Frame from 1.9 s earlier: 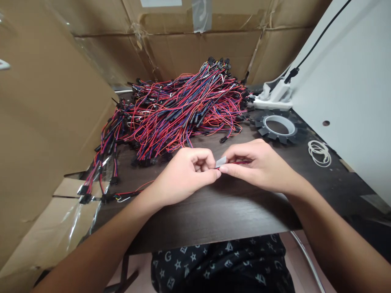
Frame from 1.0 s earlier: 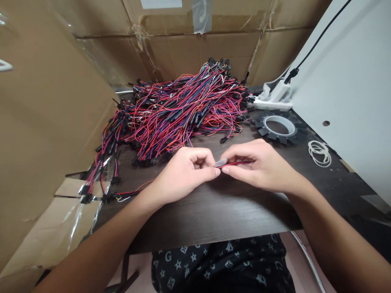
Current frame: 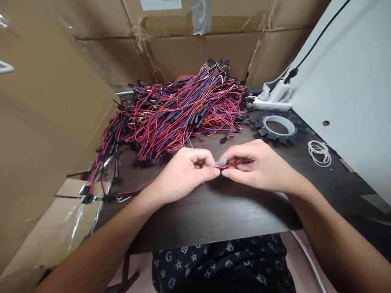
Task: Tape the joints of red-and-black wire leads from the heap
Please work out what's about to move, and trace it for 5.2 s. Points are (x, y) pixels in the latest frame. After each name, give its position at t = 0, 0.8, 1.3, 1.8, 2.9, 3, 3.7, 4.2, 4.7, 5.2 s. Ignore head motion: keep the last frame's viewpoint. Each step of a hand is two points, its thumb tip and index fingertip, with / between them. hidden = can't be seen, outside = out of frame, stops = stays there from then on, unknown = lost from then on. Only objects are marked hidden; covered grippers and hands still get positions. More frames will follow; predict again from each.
small piece of black tape: (221, 164) (220, 163) (221, 159) (221, 163) (221, 165) (222, 167) (224, 175) (223, 172) (219, 167) (219, 163)
left hand: (221, 173)/(213, 178) (219, 168)/(215, 174) (219, 166)/(217, 167) (219, 167)/(216, 170) (219, 168)/(218, 173) (220, 168)/(217, 173) (222, 173)/(220, 174) (223, 174)/(214, 174) (218, 172)/(212, 173) (214, 164)/(210, 175)
right hand: (225, 170)/(221, 171) (222, 166)/(221, 169) (223, 165)/(223, 168) (224, 167)/(223, 169) (226, 164)/(224, 167) (227, 164)/(224, 168) (232, 166)/(226, 176) (231, 170)/(224, 170) (229, 167)/(227, 171) (225, 159)/(223, 161)

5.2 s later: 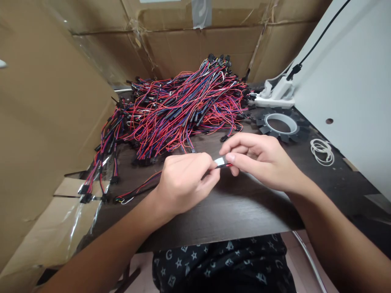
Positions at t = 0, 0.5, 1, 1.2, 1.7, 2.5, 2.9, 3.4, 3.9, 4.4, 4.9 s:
left hand: (214, 163)/(210, 174) (218, 165)/(208, 177) (211, 163)/(216, 162) (210, 162)/(215, 164) (218, 165)/(216, 171) (217, 160)/(217, 155) (219, 159)/(217, 164) (219, 160)/(218, 163) stops
right hand: (226, 158)/(224, 161) (218, 166)/(226, 172) (219, 164)/(225, 168) (219, 162)/(224, 165) (220, 156)/(226, 161) (221, 153)/(223, 158) (221, 155)/(227, 159) (224, 161)/(227, 161) stops

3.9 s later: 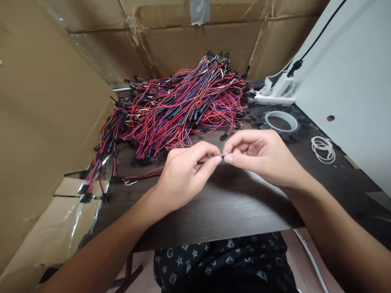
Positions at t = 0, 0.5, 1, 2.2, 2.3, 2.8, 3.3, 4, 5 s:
red-and-black wire lead: (222, 156) (220, 157) (221, 157) (220, 164) (221, 164) (219, 161) (220, 160) (218, 161) (219, 168)
small piece of black tape: (223, 155) (221, 156) (221, 156) (221, 165) (222, 165) (220, 161) (222, 160) (219, 160) (219, 168)
left hand: (220, 159)/(219, 160) (221, 162)/(220, 157) (218, 160)/(218, 158) (219, 170)/(220, 172) (220, 168)/(221, 172) (221, 169)/(216, 171) (221, 167)/(213, 169) (218, 166)/(210, 168) (216, 164)/(204, 171)
right hand: (224, 159)/(225, 159) (224, 157)/(227, 158) (225, 157)/(226, 158) (229, 164)/(227, 174) (229, 163)/(226, 176) (233, 164)/(223, 169) (229, 161)/(224, 161) (228, 159)/(230, 167) (219, 166)/(227, 178)

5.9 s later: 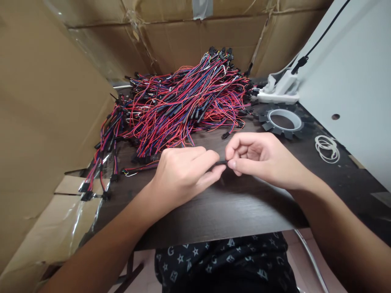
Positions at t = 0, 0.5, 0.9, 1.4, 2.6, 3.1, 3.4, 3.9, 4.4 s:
left hand: (220, 164)/(212, 167) (220, 164)/(201, 174) (218, 163)/(201, 175) (220, 167)/(212, 170) (222, 168)/(216, 167) (220, 166)/(218, 170) (218, 169)/(219, 174) stops
right hand: (228, 166)/(231, 164) (225, 172)/(234, 168) (221, 169)/(232, 169) (221, 176)/(237, 173) (225, 167)/(224, 172) (226, 167)/(225, 173) (225, 169)/(226, 176) (226, 171)/(225, 177) (224, 171)/(228, 179)

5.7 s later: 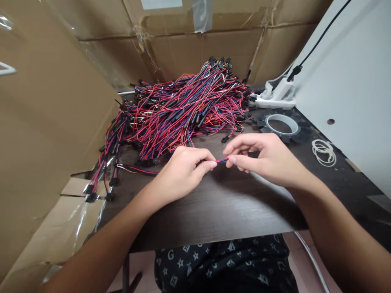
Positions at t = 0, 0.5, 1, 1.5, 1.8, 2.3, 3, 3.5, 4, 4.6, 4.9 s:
red-and-black wire lead: (219, 162) (218, 158) (220, 159) (217, 155) (216, 155) (216, 154) (217, 161) (215, 161) (211, 157) (208, 152) (208, 152)
small piece of black tape: hidden hidden hidden hidden hidden hidden hidden hidden (209, 158) (205, 153) (203, 152)
left hand: (216, 163)/(216, 170) (215, 163)/(215, 168) (218, 162)/(218, 166) (214, 159)/(213, 162) (212, 157)/(214, 162) (213, 159)/(214, 162) (212, 166)/(220, 169) (209, 164)/(214, 171) (206, 162)/(206, 164) (197, 156)/(198, 158) (194, 152)/(196, 156)
right hand: (232, 159)/(226, 158) (235, 137)/(235, 140) (234, 143)/(245, 145) (231, 149)/(238, 144) (227, 156)/(230, 153) (231, 147)/(235, 151) (232, 151)/(232, 153) (230, 157)/(230, 155) (233, 153)/(233, 153) (228, 155)/(227, 149) (226, 155)/(224, 156)

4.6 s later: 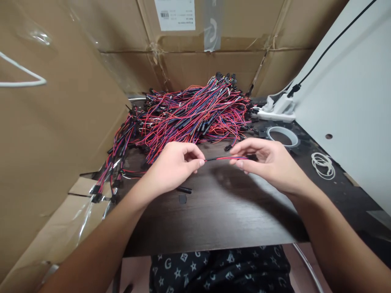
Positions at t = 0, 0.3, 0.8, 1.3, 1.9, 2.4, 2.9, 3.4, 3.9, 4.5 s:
red-and-black wire lead: (214, 159) (213, 159) (202, 162) (207, 166) stops
right hand: (233, 163)/(232, 157) (230, 163)/(229, 164) (210, 164)/(205, 165) (213, 165)/(213, 168) (213, 167)/(212, 170) (214, 165)/(215, 167) (219, 166)/(217, 168) (216, 167)/(215, 168) (215, 167)/(213, 168) (215, 168)/(212, 170)

